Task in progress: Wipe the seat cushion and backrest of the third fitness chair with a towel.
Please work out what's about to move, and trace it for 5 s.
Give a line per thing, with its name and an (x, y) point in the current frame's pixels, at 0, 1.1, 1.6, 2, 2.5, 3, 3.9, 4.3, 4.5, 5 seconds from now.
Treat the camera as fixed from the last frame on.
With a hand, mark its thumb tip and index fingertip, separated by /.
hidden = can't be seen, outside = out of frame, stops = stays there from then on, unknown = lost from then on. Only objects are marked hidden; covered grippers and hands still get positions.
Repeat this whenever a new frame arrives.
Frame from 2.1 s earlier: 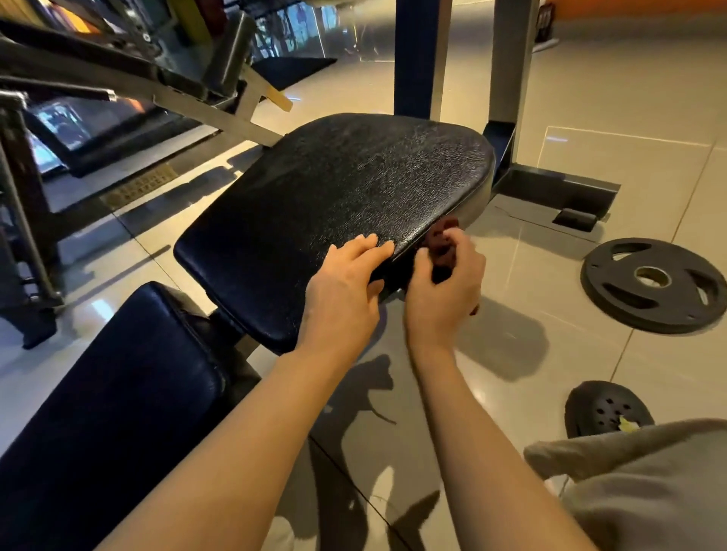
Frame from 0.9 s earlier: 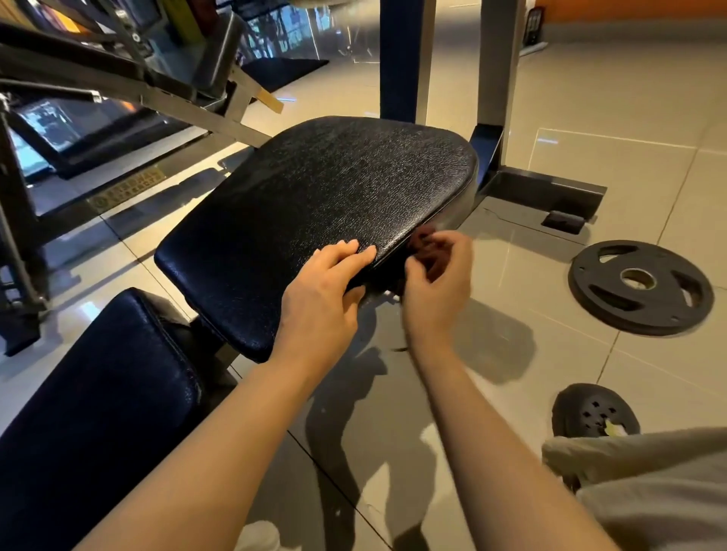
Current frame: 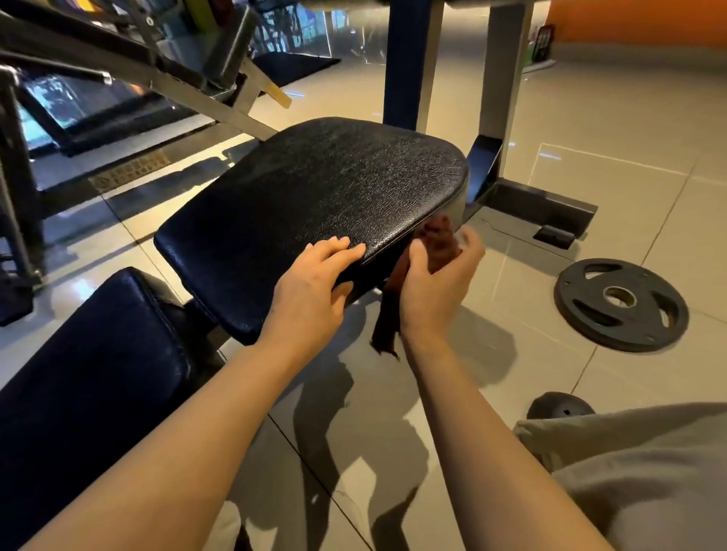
dark reddish-brown towel: (434, 243) (421, 277) (408, 280) (393, 237) (427, 226) (440, 253) (440, 209) (440, 207) (475, 228) (476, 183)
left hand: (344, 284)/(358, 244) (344, 283)/(358, 243) (346, 285)/(360, 243) (355, 285)/(364, 246) (383, 276)/(384, 227) (385, 277)/(386, 223) (403, 270)/(384, 224) (419, 251)/(415, 210) (428, 251)/(426, 209) (446, 224)/(447, 182)
right hand: (420, 247)/(454, 227) (416, 296)/(424, 265) (408, 299)/(409, 273) (385, 275)/(385, 241) (420, 260)/(423, 229) (434, 272)/(439, 250) (434, 233)/(440, 208) (433, 226)/(431, 205) (477, 233)/(479, 215) (466, 197)/(471, 174)

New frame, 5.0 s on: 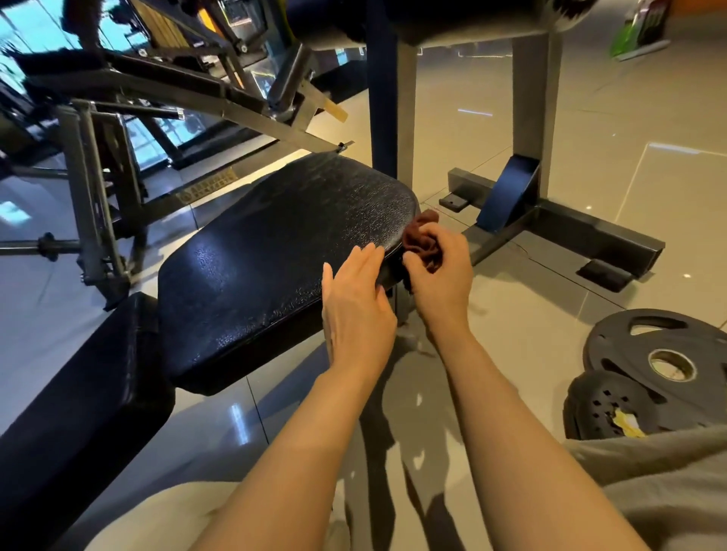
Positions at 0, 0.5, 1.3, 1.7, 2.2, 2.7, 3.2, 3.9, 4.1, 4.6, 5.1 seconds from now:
dark reddish-brown towel: (421, 240) (399, 281) (426, 250) (421, 230) (424, 230) (430, 279) (412, 240) (426, 219) (425, 224) (430, 209) (417, 209)
left hand: (373, 286)/(375, 243) (356, 293)/(377, 249) (359, 296)/(376, 248) (363, 299)/(376, 249) (364, 300)/(376, 251) (370, 294)/(378, 248) (386, 287)/(381, 239) (390, 264)/(387, 236) (399, 247)/(396, 219) (408, 229)/(405, 206) (405, 234)/(402, 205)
right hand: (408, 255)/(416, 230) (389, 294)/(392, 270) (432, 253)/(426, 236) (420, 247)/(413, 228) (429, 224)/(441, 209) (426, 279)/(436, 248) (423, 268)/(412, 232) (430, 257)/(423, 209) (431, 256)/(422, 207) (430, 232)/(415, 199) (427, 223)/(407, 194)

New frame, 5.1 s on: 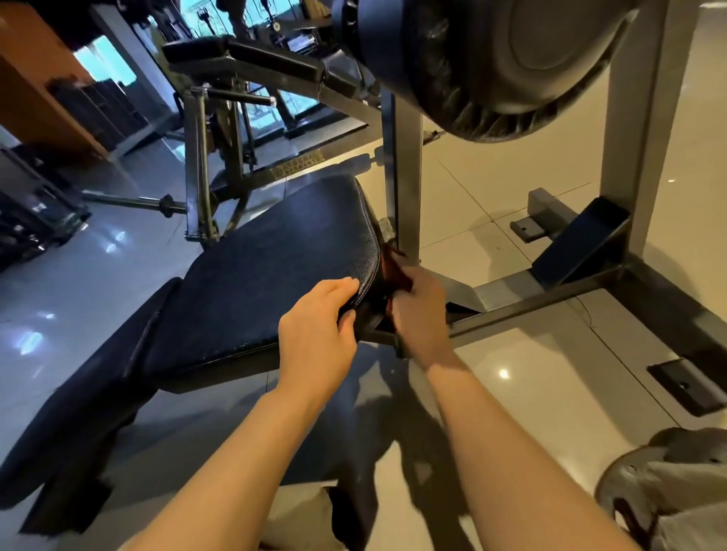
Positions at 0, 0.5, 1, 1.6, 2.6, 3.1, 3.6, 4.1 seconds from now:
dark reddish-brown towel: (393, 274) (390, 268) (388, 277) (385, 285) (378, 285) (372, 294) (389, 268) (374, 244)
left hand: (347, 311)/(354, 278) (346, 315)/(351, 280) (345, 317)/(351, 281) (339, 325)/(350, 283) (340, 327)/(351, 287) (336, 324)/(350, 285) (345, 294)/(352, 273) (340, 278)/(342, 261)
right hand: (398, 293)/(387, 254) (395, 286)/(386, 252) (394, 292)/(398, 268) (384, 325)/(385, 278) (385, 309)/(377, 274) (374, 321)/(364, 280) (391, 289)/(379, 259) (347, 265)/(337, 244)

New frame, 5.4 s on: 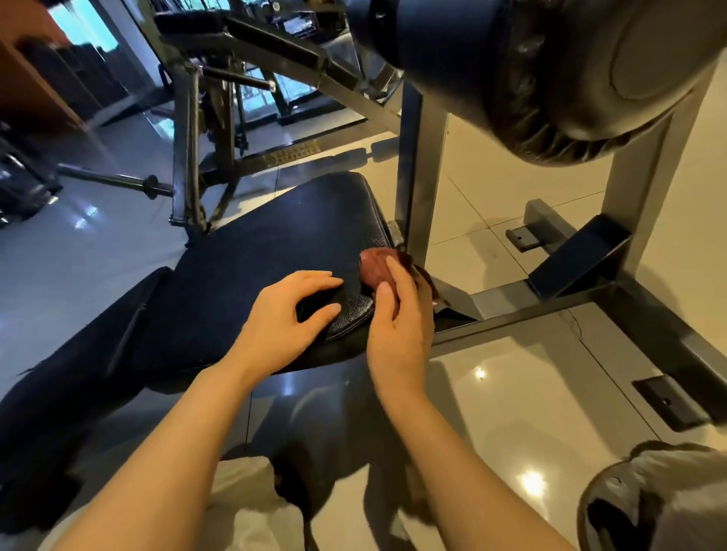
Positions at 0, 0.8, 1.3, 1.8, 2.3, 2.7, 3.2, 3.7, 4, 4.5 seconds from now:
dark reddish-brown towel: (384, 270) (355, 326) (358, 269) (352, 242) (341, 226) (343, 215) (339, 200) (337, 195) (332, 178) (326, 174)
left hand: (335, 306)/(341, 277) (312, 308)/(330, 290) (305, 289)/(327, 272) (319, 276)/(324, 255) (315, 273)/(317, 247) (316, 252)/(322, 225) (320, 238)/(322, 212) (314, 235)/(319, 211) (306, 230)/(310, 209) (297, 225)/(301, 205)
right hand: (384, 285)/(386, 256) (355, 346)/(368, 308) (354, 290)/(348, 255) (365, 245)/(354, 229) (330, 235)/(338, 218) (344, 235)/(338, 214) (346, 213)/(342, 194) (342, 208)/(338, 190) (339, 197)/(329, 179) (329, 188)/(322, 172)

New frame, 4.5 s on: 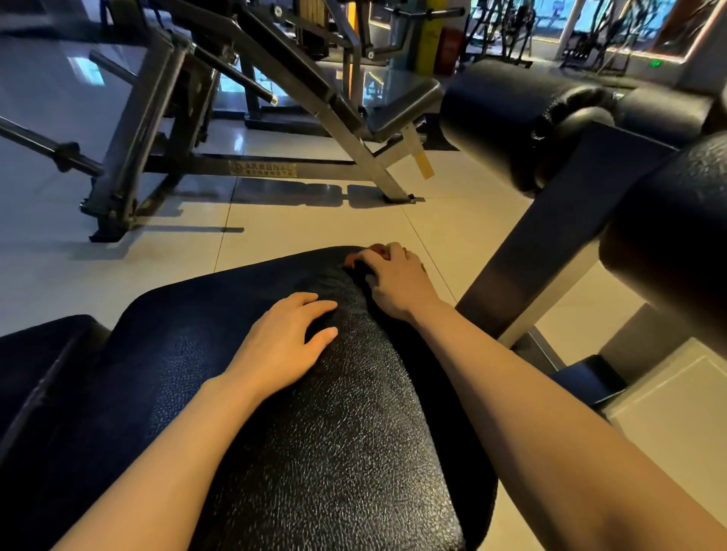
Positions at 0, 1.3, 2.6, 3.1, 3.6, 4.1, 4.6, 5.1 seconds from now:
dark reddish-brown towel: (368, 255) (416, 418) outside outside outside outside outside outside
left hand: (337, 324)/(339, 292) (260, 545)/(273, 472) outside outside outside outside outside outside
right hand: (370, 273)/(362, 248) (399, 463)/(395, 424) outside outside outside outside outside outside

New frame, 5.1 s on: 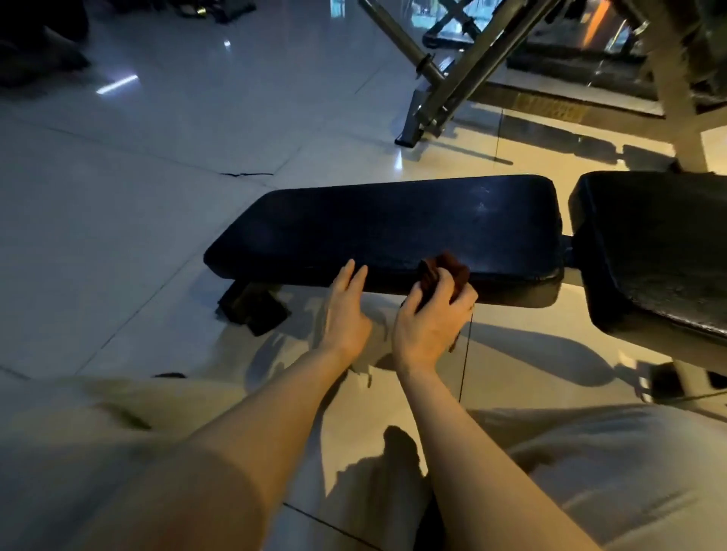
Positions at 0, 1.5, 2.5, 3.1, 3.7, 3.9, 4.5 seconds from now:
dark reddish-brown towel: (441, 276) (325, 266) (292, 262) (226, 263) (170, 212) (184, 165) (214, 87)
left hand: (354, 310)/(358, 260) (241, 277)/(262, 250) (212, 274)/(231, 248) (186, 276)/(202, 256) (171, 190)/(183, 198) (179, 148)/(189, 149) (202, 69)/(197, 75)
right hand: (415, 281)/(435, 268) (311, 277)/(325, 259) (273, 271)/(287, 256) (211, 280)/(223, 257) (178, 183)/(182, 191) (188, 142)/(194, 149) (239, 77)/(236, 67)

